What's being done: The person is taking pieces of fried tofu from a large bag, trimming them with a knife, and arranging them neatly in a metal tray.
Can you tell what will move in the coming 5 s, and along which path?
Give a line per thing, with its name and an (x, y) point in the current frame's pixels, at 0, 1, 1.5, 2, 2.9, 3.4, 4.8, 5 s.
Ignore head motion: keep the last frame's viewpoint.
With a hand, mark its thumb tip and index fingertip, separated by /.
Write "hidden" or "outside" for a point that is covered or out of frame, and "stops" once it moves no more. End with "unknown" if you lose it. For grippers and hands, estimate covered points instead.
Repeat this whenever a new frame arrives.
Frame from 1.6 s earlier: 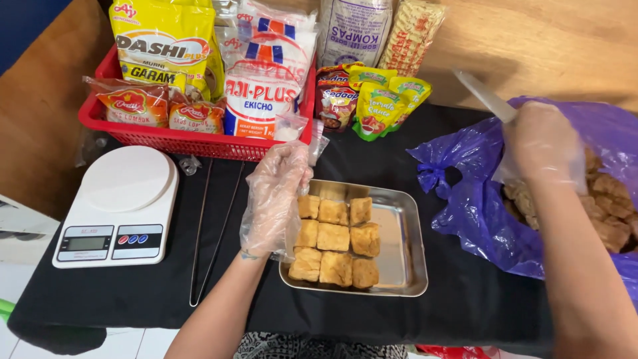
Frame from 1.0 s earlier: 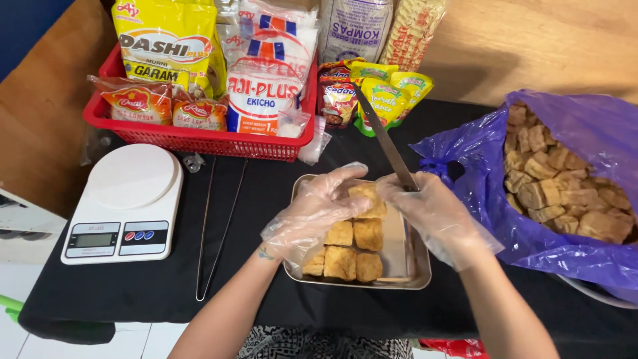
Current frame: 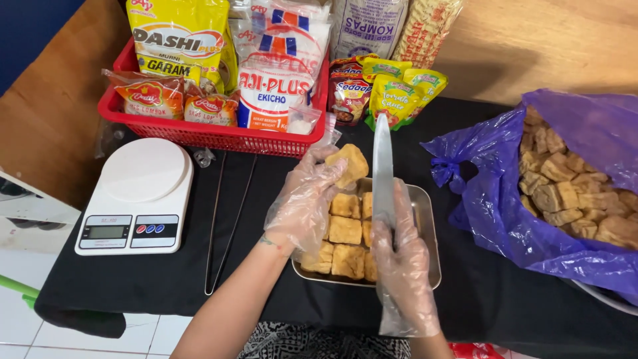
kitchen knife: (383, 184) (391, 172) (388, 178) (373, 194) (366, 199) (358, 203) (368, 180) (368, 181)
fried tofu piece: (348, 165) (363, 186) (363, 183) (352, 175) (359, 180) (344, 153) (376, 197) (373, 191)
left hand: (343, 162)/(334, 153) (366, 188)/(356, 175) (365, 189)/(351, 175) (359, 177)/(342, 170) (364, 180)/(355, 177) (336, 159)/(342, 155) (371, 191)/(371, 162) (361, 185)/(359, 156)
right hand: (379, 225)/(400, 185) (379, 216)/(405, 180) (375, 217)/(403, 182) (375, 245)/(380, 208) (366, 237)/(384, 192) (366, 243)/(371, 203) (383, 253)/(376, 215) (369, 237)/(389, 199)

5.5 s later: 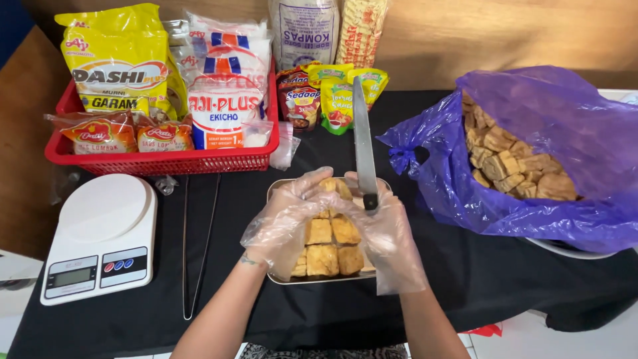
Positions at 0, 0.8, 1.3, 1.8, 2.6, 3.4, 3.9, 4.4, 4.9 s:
kitchen knife: (365, 155) (384, 149) (352, 168) (346, 164) (531, 162) (520, 170) (519, 168) (517, 168) (429, 144)
fried tofu piece: (335, 193) (353, 197) (365, 199) stops
left hand: (339, 213)/(332, 172) (342, 190)/(329, 167) (311, 170)/(307, 157) (311, 170)/(309, 160) (305, 173)/(310, 168) (308, 174)/(313, 170) (313, 176)/(317, 176) (312, 177)/(317, 178) (347, 218)/(341, 170)
right hand: (327, 202)/(346, 177) (361, 206)/(366, 176) (371, 199)/(366, 181) (362, 197)/(363, 179) (550, 195)/(553, 179) (529, 195)/(550, 186) (522, 197)/(553, 179) (535, 203)/(553, 173) (411, 195)/(422, 172)

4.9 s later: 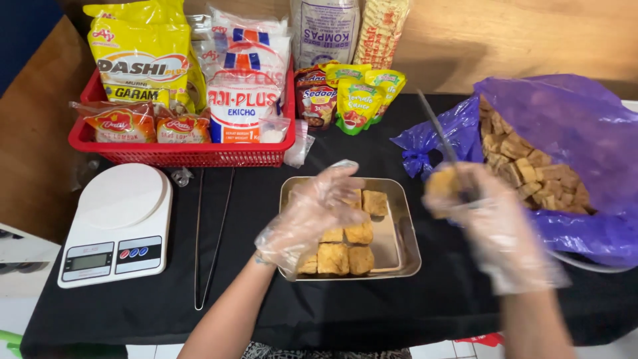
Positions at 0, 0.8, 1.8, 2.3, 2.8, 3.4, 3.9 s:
kitchen knife: (447, 148) (384, 160) (341, 203) (367, 169) (335, 193) (346, 181) (340, 195)
fried tofu piece: (444, 187) (327, 171) (308, 159) (343, 185) (321, 164) (341, 175) (337, 181)
left hand: (359, 217)/(355, 169) (323, 172)/(326, 157) (305, 163)/(306, 142) (340, 190)/(343, 163) (317, 168)/(323, 149) (328, 177)/(324, 171) (322, 180)/(316, 177)
right hand: (426, 198)/(438, 175) (379, 192)/(375, 188) (348, 249)/(352, 212) (361, 227)/(383, 189) (336, 246)/(348, 205) (348, 230)/(361, 192) (340, 253)/(351, 207)

